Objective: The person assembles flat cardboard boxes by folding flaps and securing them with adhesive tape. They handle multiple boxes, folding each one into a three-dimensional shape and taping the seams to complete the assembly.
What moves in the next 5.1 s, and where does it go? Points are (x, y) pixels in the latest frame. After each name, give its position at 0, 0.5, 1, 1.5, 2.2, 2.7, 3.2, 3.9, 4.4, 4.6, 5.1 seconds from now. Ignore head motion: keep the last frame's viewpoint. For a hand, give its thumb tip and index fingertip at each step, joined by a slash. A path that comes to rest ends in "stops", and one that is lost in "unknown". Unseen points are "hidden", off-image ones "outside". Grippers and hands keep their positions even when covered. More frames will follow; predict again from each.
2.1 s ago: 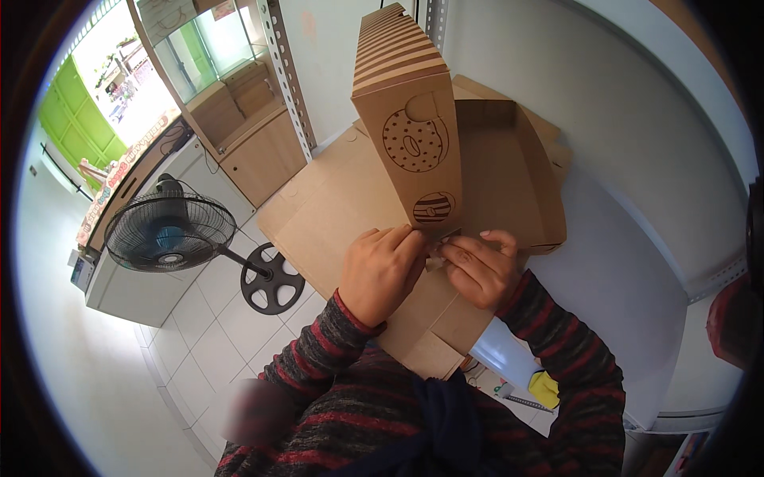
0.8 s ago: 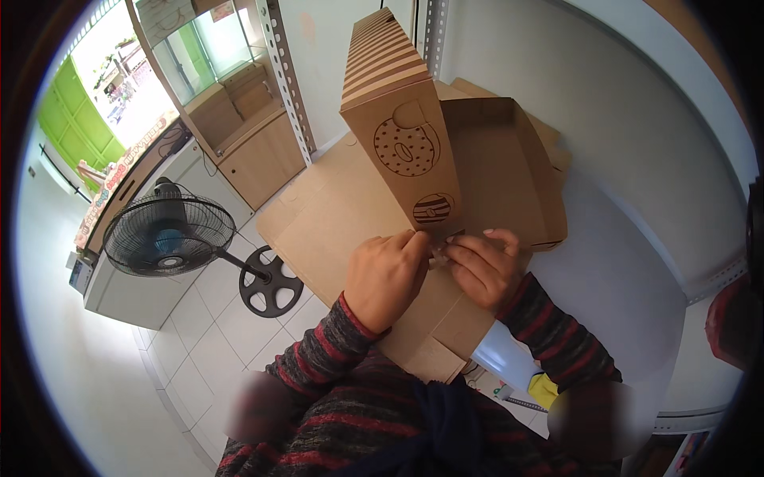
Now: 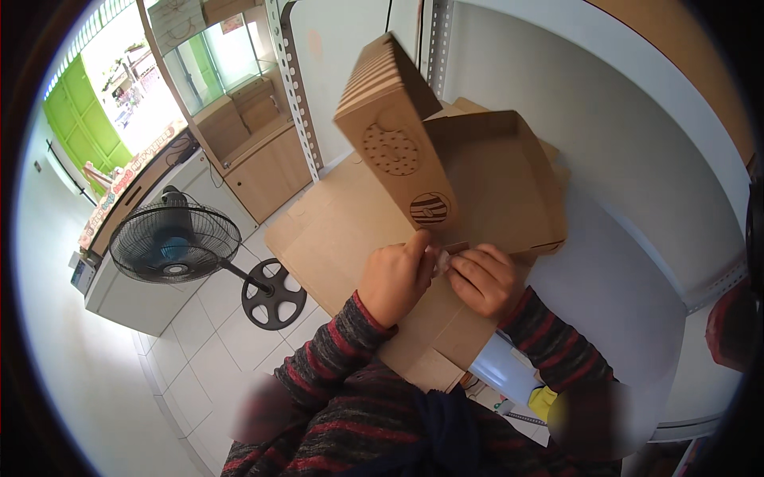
donut-print cardboard box: (454, 176) (462, 179) (481, 160) (476, 171) (434, 187) (451, 188) (492, 186) (462, 199) (476, 195) (471, 201) (453, 242)
left hand: (428, 252)/(426, 249) (427, 259)/(427, 257) (434, 274)/(442, 257) (452, 282)/(421, 222) (394, 228)/(332, 174) (350, 179)/(339, 133) (422, 155)/(385, 117) (373, 206)/(373, 181) (374, 178)/(380, 174) (360, 189)/(373, 170) (382, 190)/(386, 164)
right hand: (456, 276)/(455, 271) (457, 274)/(460, 274) (457, 270)/(462, 263) (448, 286)/(446, 284) (491, 259)/(506, 230) (539, 198)/(557, 168) (603, 203)/(599, 182) (547, 204)/(550, 192) (571, 220)/(571, 216) (553, 227)/(557, 216) (543, 234)/(544, 211)

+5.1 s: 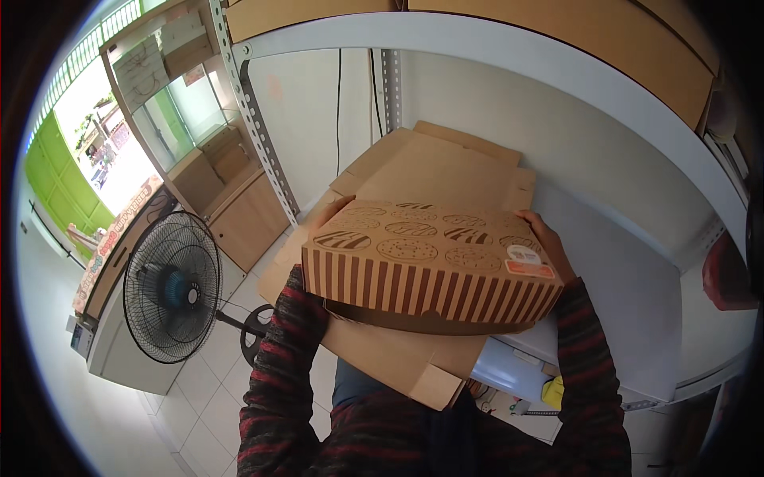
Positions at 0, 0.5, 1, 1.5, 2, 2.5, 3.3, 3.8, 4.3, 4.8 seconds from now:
donut-print cardboard box: (432, 262) (434, 263) (402, 238) (410, 229) (405, 228) (401, 229) (402, 217) (435, 206) (623, 256) (642, 260)
left hand: (358, 225)/(357, 200) (327, 325)/(303, 280) (338, 276)/(322, 255) (342, 268)/(329, 254) (335, 270)/(333, 253) (335, 278)/(334, 266) (325, 269)/(324, 246) (356, 283)/(342, 243) (412, 335)/(416, 295) (410, 339)/(413, 298)
right hand: (518, 237)/(514, 216) (532, 242)/(531, 212) (513, 306)/(516, 214) (496, 294)/(498, 253) (499, 288)/(515, 243) (494, 294)/(507, 250) (493, 297)/(521, 228) (529, 258)/(524, 229) (680, 284)/(674, 284) (600, 257)/(625, 247)

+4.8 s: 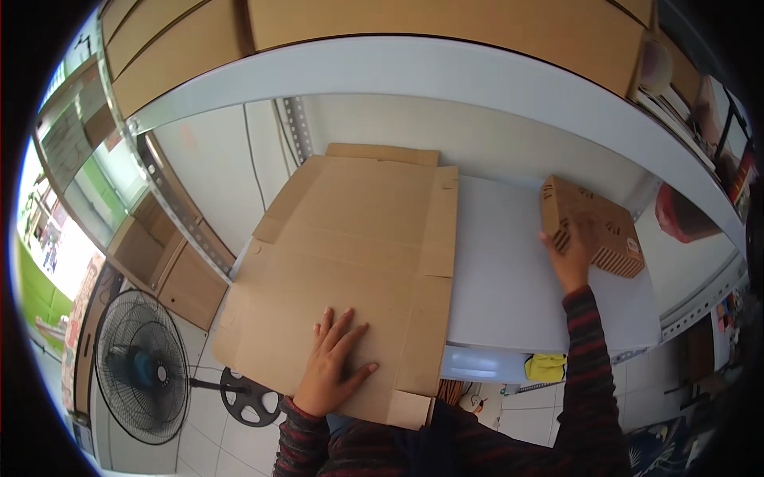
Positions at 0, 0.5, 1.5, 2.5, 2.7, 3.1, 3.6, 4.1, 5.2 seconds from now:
donut-print cardboard box: (592, 227) (604, 214) (595, 221) stops
left hand: (373, 368)/(365, 328) (369, 363)/(364, 325) (372, 417)/(379, 391) (371, 400)/(368, 391) (366, 397)/(365, 389) (359, 369)/(346, 352) (362, 376)/(349, 325) (355, 361)/(362, 337) (405, 382)/(396, 374)
right hand: (548, 235)/(572, 217) (580, 230)/(581, 218) (422, 365)/(431, 340) (423, 383)/(425, 375) (416, 379)/(422, 367) (412, 366)/(424, 355) (417, 353)/(425, 347) (413, 368)/(406, 357) (453, 374)/(434, 356)

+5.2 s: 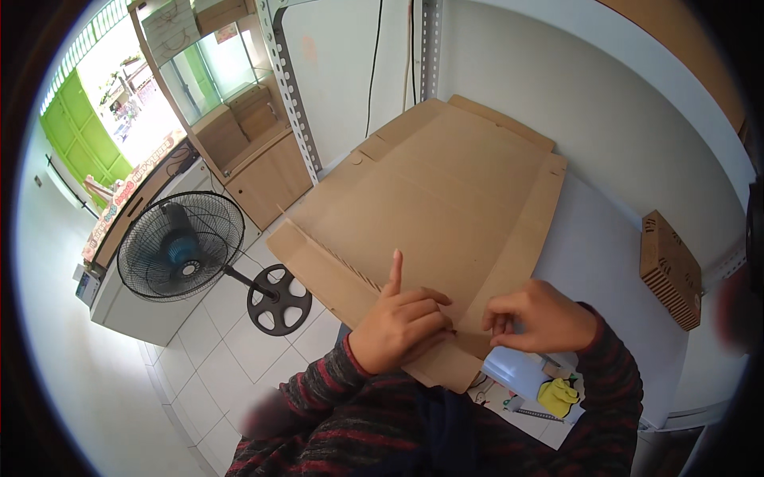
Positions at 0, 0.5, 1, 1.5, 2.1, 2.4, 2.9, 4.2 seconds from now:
left hand: (446, 340)/(443, 327) (436, 311)/(430, 308) (434, 326)/(434, 321) (434, 335)/(435, 316) (281, 238)/(280, 228) (294, 263)/(301, 253) (349, 305)/(332, 267) (422, 361)/(442, 335)
right hand: (495, 349)/(487, 325) (475, 310)/(476, 284) (445, 343)/(438, 318) (439, 344)/(431, 308) (454, 361)/(463, 347) (457, 364)/(458, 350) (456, 327)/(461, 318) (481, 278)/(486, 260)

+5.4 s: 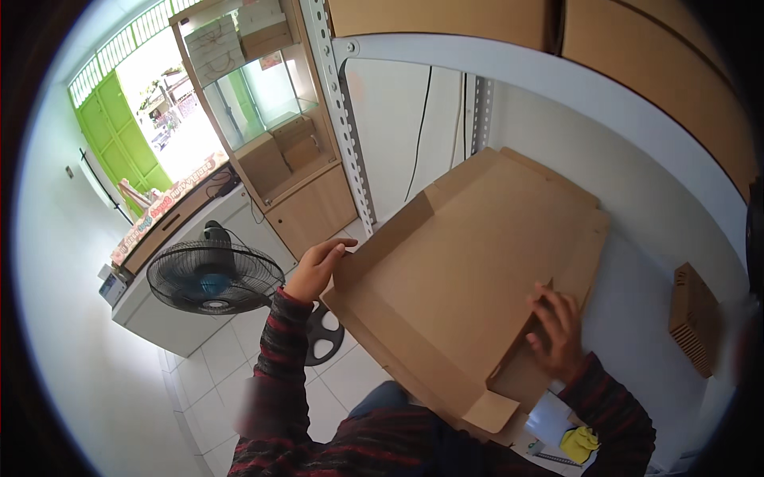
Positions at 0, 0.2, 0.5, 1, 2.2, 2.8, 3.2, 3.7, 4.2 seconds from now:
flat cardboard box blank: (477, 272) (472, 271) (486, 265) (505, 267) (507, 268) (506, 272) (512, 277) (498, 262) (508, 275)
left hand: (343, 246)/(355, 243) (342, 239)/(366, 248) (390, 253)/(406, 252) (426, 259)/(427, 218) (438, 181)/(441, 192) (445, 181)/(459, 166) (471, 184)/(483, 179) (437, 193)/(445, 187) (470, 217)/(473, 201)
right hand: (528, 333)/(533, 302) (550, 319)/(554, 313) (586, 304)/(597, 299) (595, 291)/(608, 283) (629, 247)/(633, 242) (611, 259)/(616, 238) (614, 272)/(613, 253) (604, 265)/(628, 241) (591, 267)/(592, 281)

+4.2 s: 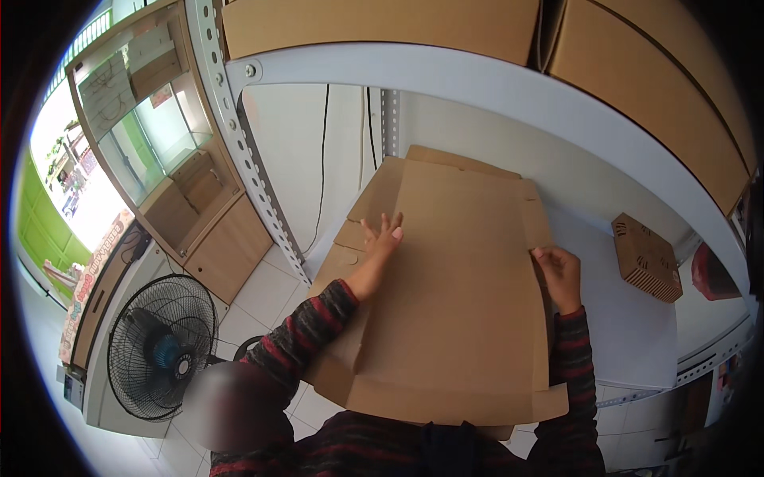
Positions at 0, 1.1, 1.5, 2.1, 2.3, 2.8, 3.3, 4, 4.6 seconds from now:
flat cardboard box blank: (454, 280) (452, 276) (457, 274) (453, 273) (453, 271) (462, 270) (455, 259) (440, 274) (429, 268)
left hand: (400, 236)/(397, 213) (394, 183)/(402, 198) (428, 214)/(417, 207) (403, 202)/(396, 193) (394, 195)/(396, 187) (397, 190)/(402, 177) (377, 193)/(381, 180) (507, 193)/(494, 196) (509, 201)/(501, 210)
right hand: (535, 250)/(537, 261) (546, 226)/(546, 227) (532, 225)/(524, 211) (550, 222)/(548, 220) (542, 236)/(546, 225) (538, 216)/(535, 216) (546, 185)/(543, 189) (511, 207)/(502, 200) (523, 189)/(523, 193)

